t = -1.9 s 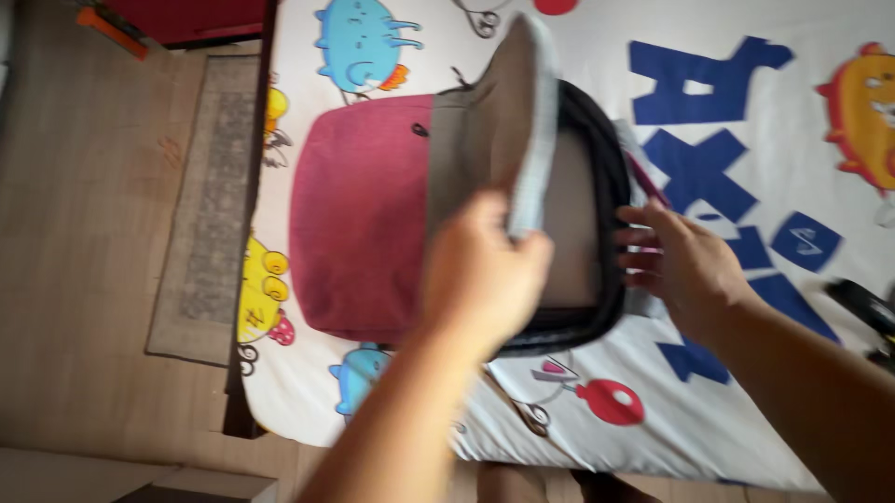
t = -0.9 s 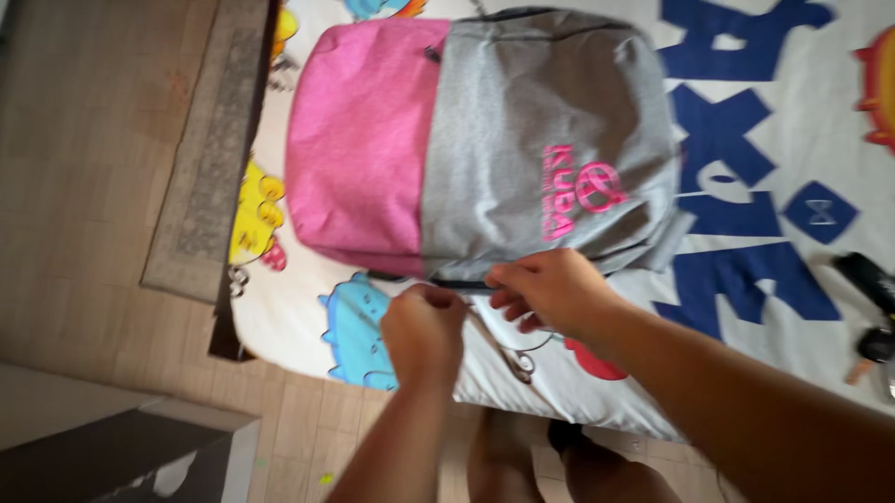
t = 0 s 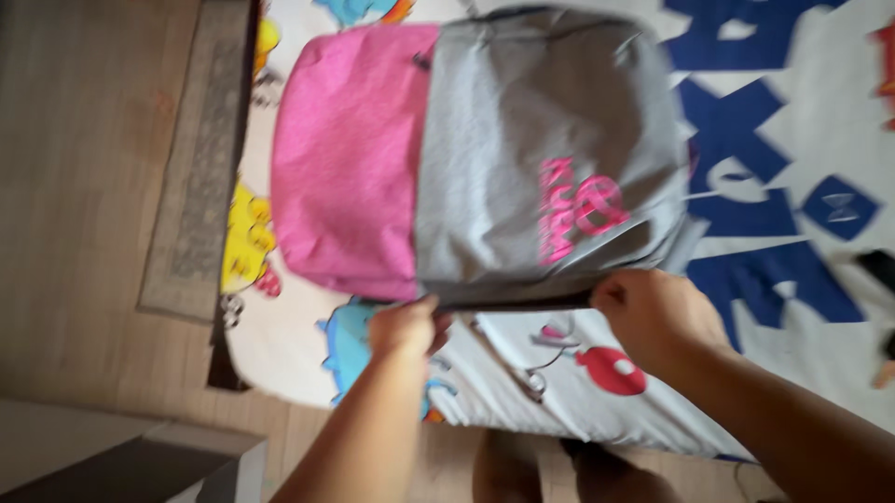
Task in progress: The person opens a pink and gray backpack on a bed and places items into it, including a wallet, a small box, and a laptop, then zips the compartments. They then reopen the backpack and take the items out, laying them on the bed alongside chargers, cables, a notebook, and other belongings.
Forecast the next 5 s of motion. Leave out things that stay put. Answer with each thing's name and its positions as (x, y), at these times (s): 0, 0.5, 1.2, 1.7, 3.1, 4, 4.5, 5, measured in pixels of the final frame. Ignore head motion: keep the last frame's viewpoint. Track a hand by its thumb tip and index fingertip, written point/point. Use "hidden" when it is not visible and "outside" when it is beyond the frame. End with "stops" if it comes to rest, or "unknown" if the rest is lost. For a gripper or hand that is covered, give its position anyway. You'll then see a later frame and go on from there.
pink and gray backpack: (478, 161) (480, 169) (457, 169) (461, 183) (459, 191) (465, 183) (487, 213) (519, 201)
left hand: (431, 296)/(433, 307) (499, 298)/(493, 326) (628, 256)/(607, 257) (657, 238)/(647, 238) (660, 207)/(653, 187) (609, 67)/(607, 75) (576, 64)/(572, 58) (520, 48)/(505, 32)
right hand: (599, 303)/(603, 305) (692, 219)/(681, 218) (672, 185)/(668, 197) (670, 204)/(664, 215) (667, 196)/(664, 191) (640, 221)/(641, 225) (629, 166)/(678, 126) (685, 111)/(701, 110)

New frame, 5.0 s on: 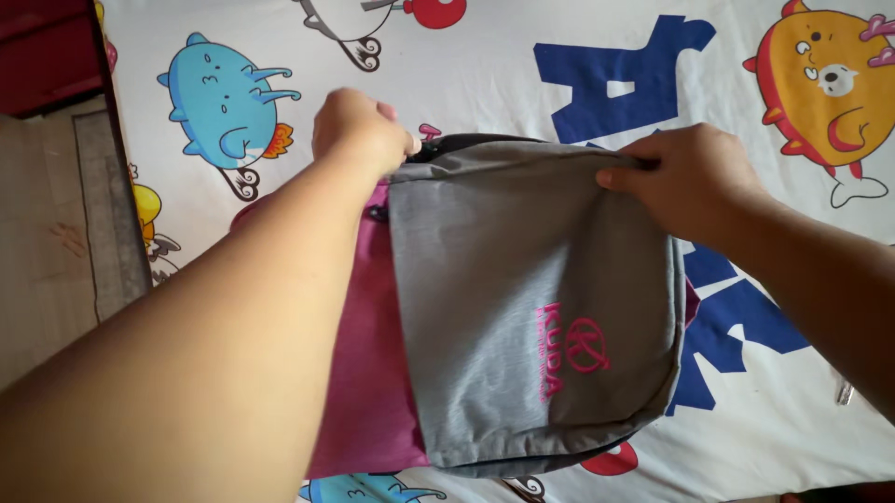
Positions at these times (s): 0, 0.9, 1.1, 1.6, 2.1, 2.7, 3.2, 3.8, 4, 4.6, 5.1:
pink and gray backpack: (459, 307) (482, 285) (470, 285) (470, 288) (475, 278) (471, 279) (461, 273) (470, 267) (462, 282) (459, 290) (404, 271)
left hand: (413, 147)/(392, 132) (415, 250)/(400, 228) (405, 265)/(388, 254) (401, 247)/(398, 238) (378, 253)/(400, 202) (421, 260)/(402, 197) (429, 328)/(380, 305) (392, 281)/(381, 298) (378, 337)/(365, 327) (346, 366)/(348, 313) (606, 283)/(596, 237)
right hand: (600, 179)/(617, 166) (434, 273)/(454, 287) (449, 271)/(461, 295) (403, 244)/(397, 227) (421, 228)/(425, 219) (413, 350)/(438, 338) (428, 357)/(440, 346) (417, 433)/(430, 429) (430, 408)/(393, 367) (525, 359)/(453, 327) (779, 330)/(735, 309)

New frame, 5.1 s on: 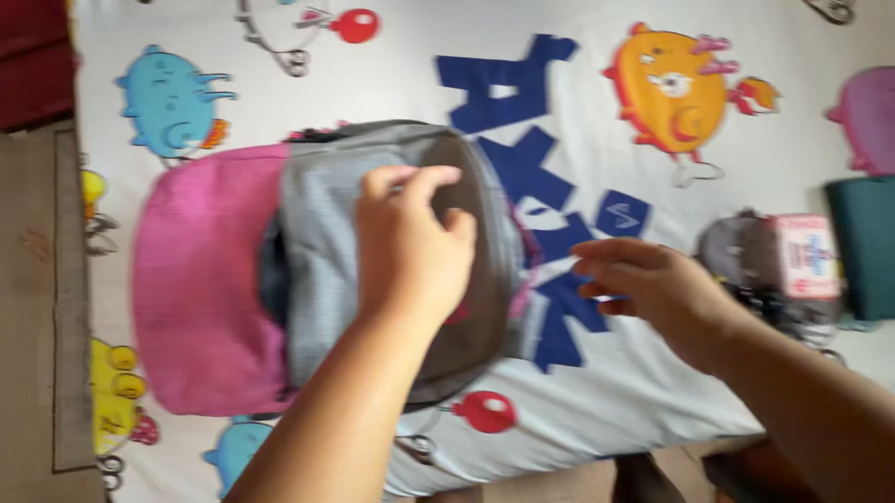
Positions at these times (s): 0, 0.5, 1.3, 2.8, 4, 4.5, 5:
pink and gray backpack: (333, 268) (333, 268) (333, 268) (349, 255) (348, 248) (361, 247) (347, 248)
tan leather wallet: hidden outside outside (371, 226) hidden hidden hidden
left hand: (454, 217)/(447, 183) (837, 278)/(815, 259) (846, 246)/(819, 235) (309, 265)/(296, 250) (245, 285)/(248, 213) (277, 268)/(278, 212) (411, 235)/(401, 196)
right hand: (599, 265)/(578, 256) outside outside (386, 237)/(422, 223) (240, 284)/(238, 246) (303, 318)/(295, 297) (634, 227)/(615, 216)

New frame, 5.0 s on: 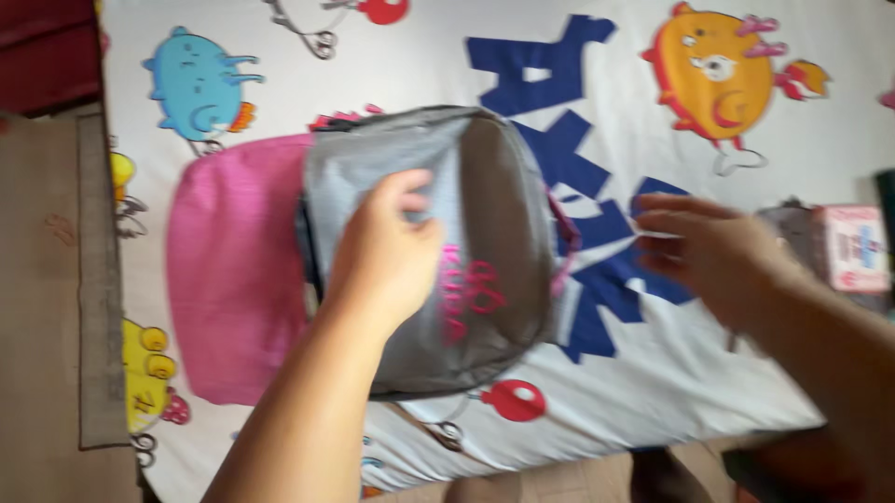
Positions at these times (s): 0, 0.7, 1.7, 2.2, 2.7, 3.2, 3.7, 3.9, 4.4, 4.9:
pink and gray backpack: (366, 256) (366, 256) (366, 256) (373, 232) (365, 227) (364, 232) (386, 222) (367, 238) (329, 238) (329, 238)
dark teal phone case: (887, 217) (857, 225) (675, 137) (403, 190) (329, 189) (301, 175) (311, 177) (303, 189) (279, 221) (279, 221)
small pink wipes pack: (854, 249) (854, 249) (854, 249) (854, 249) (854, 249) (854, 249) (854, 249) (854, 249) (854, 249) (811, 218)
left hand: (430, 224)/(418, 182) (846, 295)/(832, 270) (685, 166)/(669, 162) (308, 227)/(275, 208) (281, 204)/(269, 209) (284, 202)/(269, 207) (289, 192)/(272, 192) (301, 200)/(279, 182) (664, 223)/(673, 200) (777, 217)/(782, 204)
right hand: (665, 215)/(642, 203) outside (773, 174)/(720, 152) (450, 228)/(456, 180) (344, 177)/(357, 173) (294, 195)/(289, 190) (309, 217)/(314, 196) (336, 224)/(340, 205) (779, 253)/(780, 234) (776, 258)/(789, 259)

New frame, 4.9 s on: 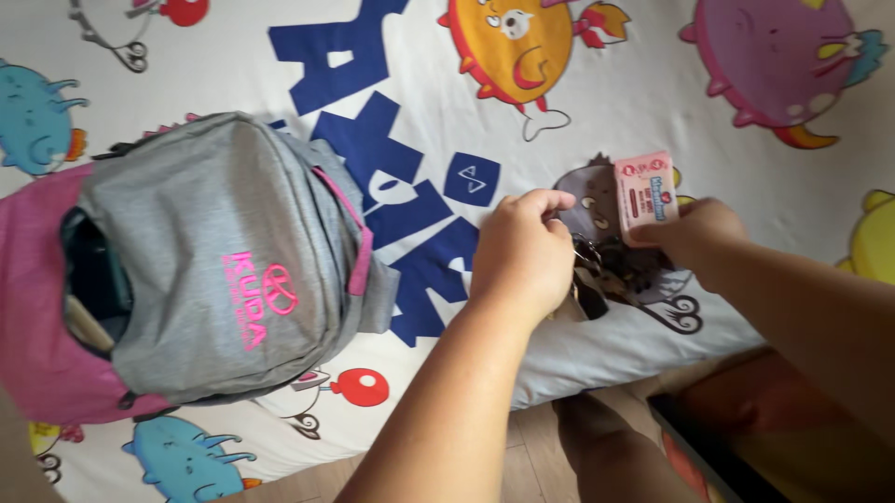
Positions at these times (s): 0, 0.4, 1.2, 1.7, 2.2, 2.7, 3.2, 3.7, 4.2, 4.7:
pink and gray backpack: (175, 272) (175, 272) (182, 286) (177, 276) (160, 279) (144, 285) (144, 285) (144, 285) (144, 285) (141, 294)
small pink wipes pack: (646, 196) (531, 134) hidden hidden hidden (50, 248) (50, 248) (50, 248) hidden hidden
bunch of keys with black strap: (594, 272) (594, 272) (594, 272) (594, 272) (594, 272) (594, 272) (537, 240) (304, 214) (205, 233) (97, 232)
left hand: (553, 217)/(567, 200) (197, 247)/(163, 218) (75, 265)/(75, 234) (65, 276)/outside (86, 265)/(55, 229) (360, 243)/(335, 198) (519, 291)/(489, 195) (317, 196)/(329, 173) (149, 244)/(168, 253) (179, 290)/(171, 310)
right hand: (630, 237)/(654, 233) (555, 147)/(565, 148) (110, 232)/(124, 245) (108, 276)/(93, 274) (136, 241)/(124, 212) (530, 245)/(556, 201) (544, 274)/(546, 235) (291, 174)/(296, 154) (192, 175)/(181, 217) (64, 167)/(80, 200)

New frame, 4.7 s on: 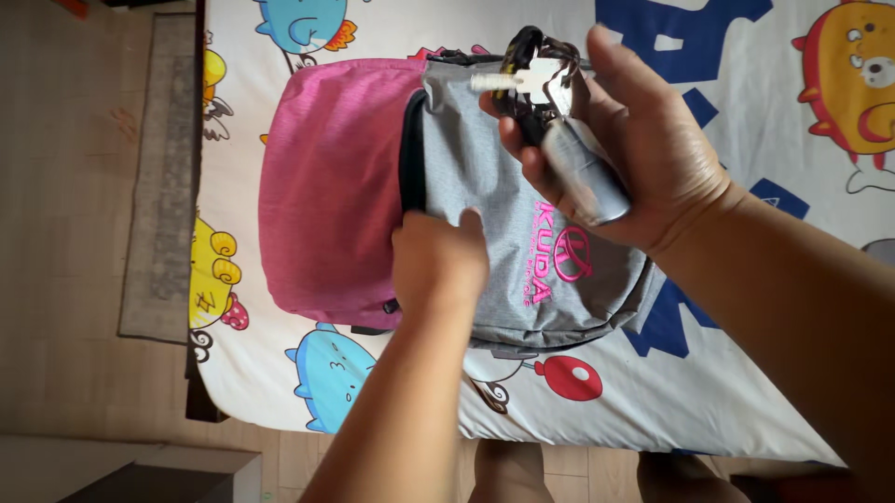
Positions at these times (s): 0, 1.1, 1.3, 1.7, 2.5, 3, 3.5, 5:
pink and gray backpack: (454, 198) (458, 198) (454, 184) (444, 191) (436, 182) (408, 191) (413, 199) (446, 188)
bunch of keys with black strap: (552, 119) (454, 168) hidden hidden hidden hidden hidden hidden
left hand: (473, 207)/(432, 225) (475, 259)/(474, 245) (450, 181)/(444, 167) (391, 148)/(393, 130) (353, 299)/(360, 294) (409, 303)/(381, 297) (415, 307)/(401, 309) (466, 197)/(448, 124)
right hand: (601, 34)/(520, 77) (466, 183)/(464, 145) (476, 178)/(505, 154) (436, 169)/(455, 184) (414, 289)/(416, 289) (366, 280)/(378, 265) (390, 129)/(402, 101) (590, 151)/(629, 82)

